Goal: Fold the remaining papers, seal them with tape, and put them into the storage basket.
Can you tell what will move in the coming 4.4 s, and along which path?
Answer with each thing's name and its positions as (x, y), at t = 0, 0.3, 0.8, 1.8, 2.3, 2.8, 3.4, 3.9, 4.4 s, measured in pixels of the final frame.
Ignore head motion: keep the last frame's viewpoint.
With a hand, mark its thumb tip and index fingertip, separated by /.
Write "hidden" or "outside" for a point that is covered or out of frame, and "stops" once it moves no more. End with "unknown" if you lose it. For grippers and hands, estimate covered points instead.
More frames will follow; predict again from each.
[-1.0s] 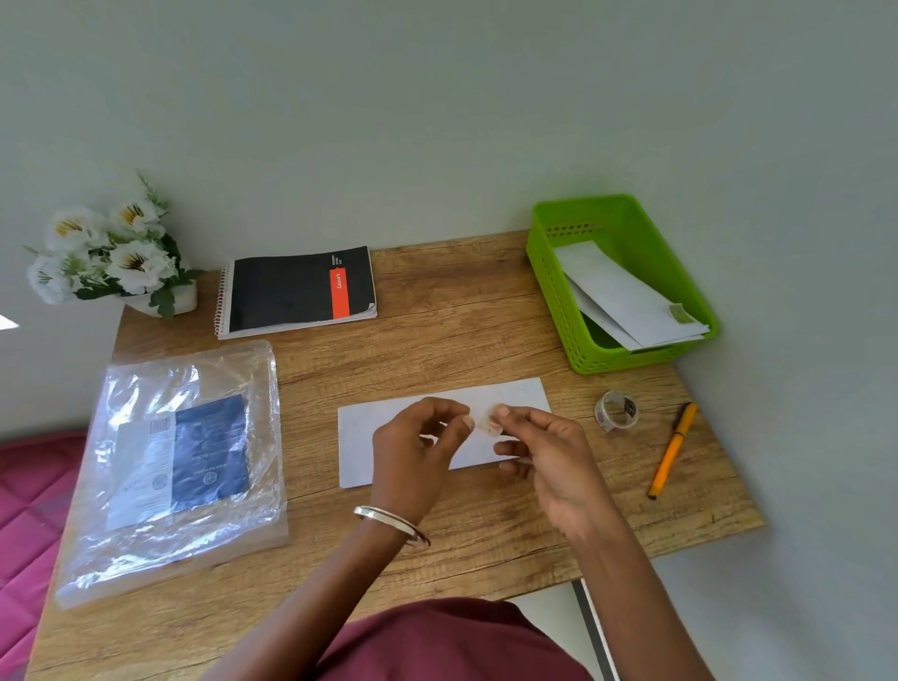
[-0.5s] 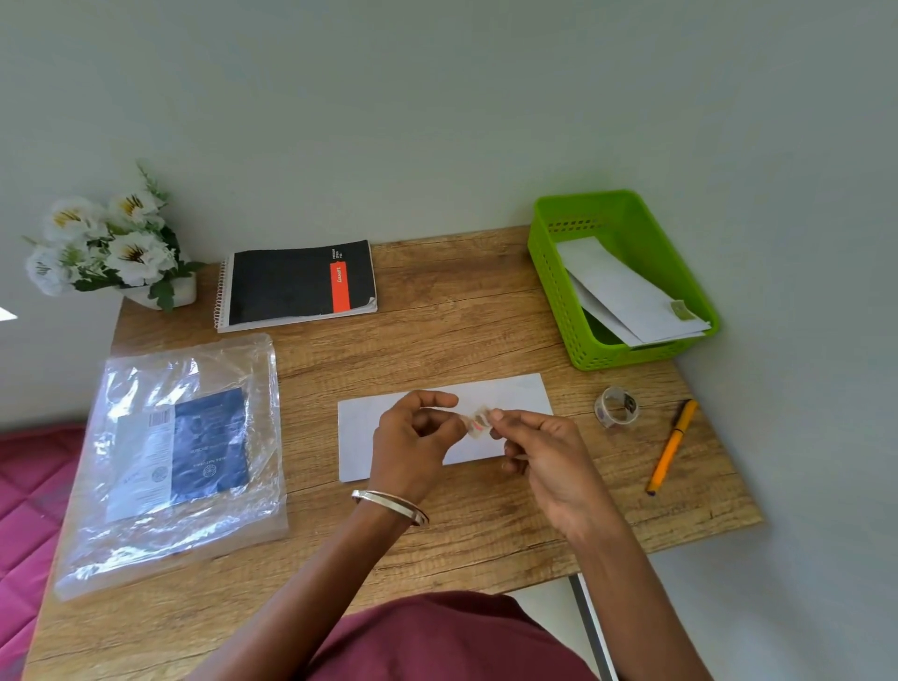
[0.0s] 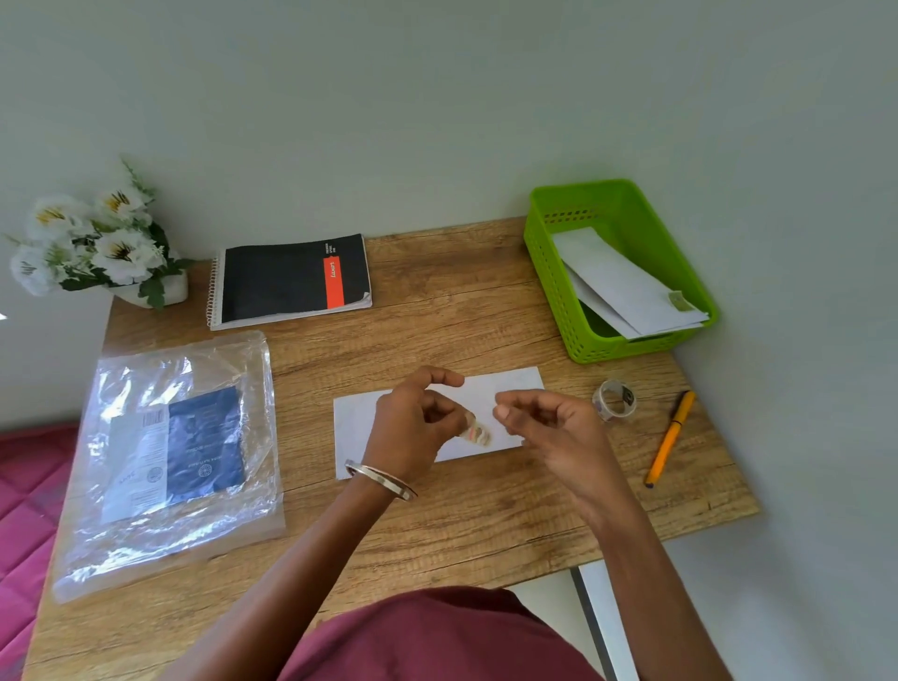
small stamp with clear tape: (477, 433) (492, 442) (529, 390) (523, 387) (524, 386) (525, 387) (521, 384) (525, 384) (691, 313)
left hand: (469, 414)/(464, 385) (489, 411)/(493, 383) (507, 382)/(508, 376) (521, 380)/(516, 374) (522, 381)/(514, 373) (519, 383)/(512, 372) (505, 389)/(509, 369) (503, 389)/(508, 368) (394, 421)/(361, 394)
right hand: (498, 411)/(497, 396) (491, 434)/(502, 397) (530, 379)/(562, 377) (529, 373)/(549, 365) (526, 364)/(553, 369) (541, 374)/(565, 372) (538, 380)/(529, 358) (548, 423)/(524, 371) (529, 414)/(548, 406)

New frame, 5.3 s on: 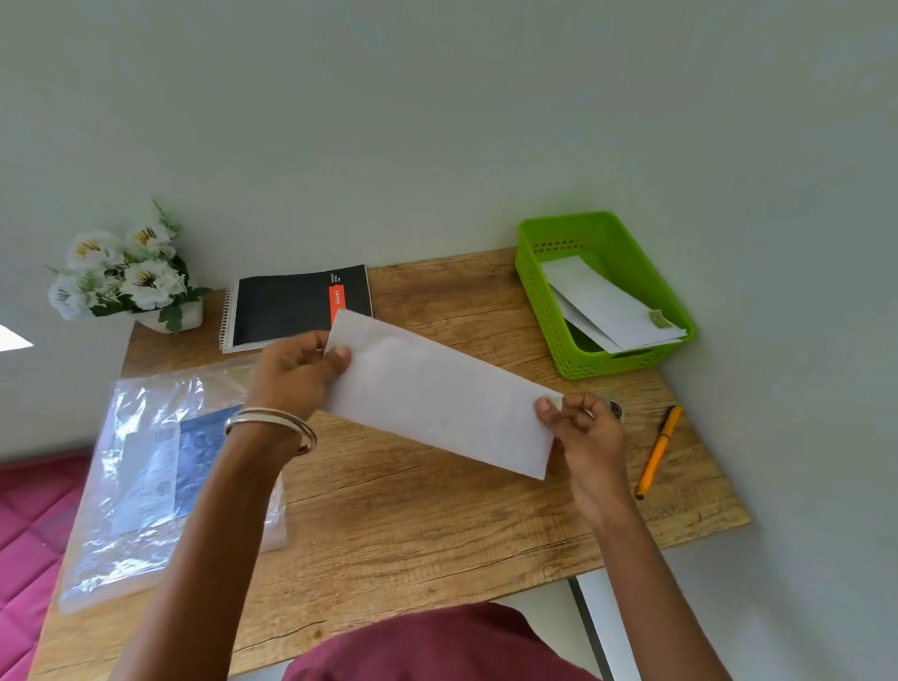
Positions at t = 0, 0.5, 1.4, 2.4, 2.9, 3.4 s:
white folded paper envelope: (441, 395) (593, 308) (611, 297) stops
orange pen: (658, 451) (658, 451) (658, 451) (655, 437) (664, 428) (662, 429)
clear tape roll: (610, 410) (610, 410) (610, 410) (608, 416) (630, 421) (628, 423)
left hand: (347, 344)/(357, 339) (434, 271)/(437, 270) (532, 324)/(535, 319) (615, 441)/(596, 392) (645, 445)/(610, 406) (646, 446)/(605, 410)
right hand: (541, 403)/(560, 401) (682, 357)/(690, 341) (675, 299)/(689, 310) (657, 458)/(661, 458) (675, 442)/(671, 444) (673, 441)/(668, 442)

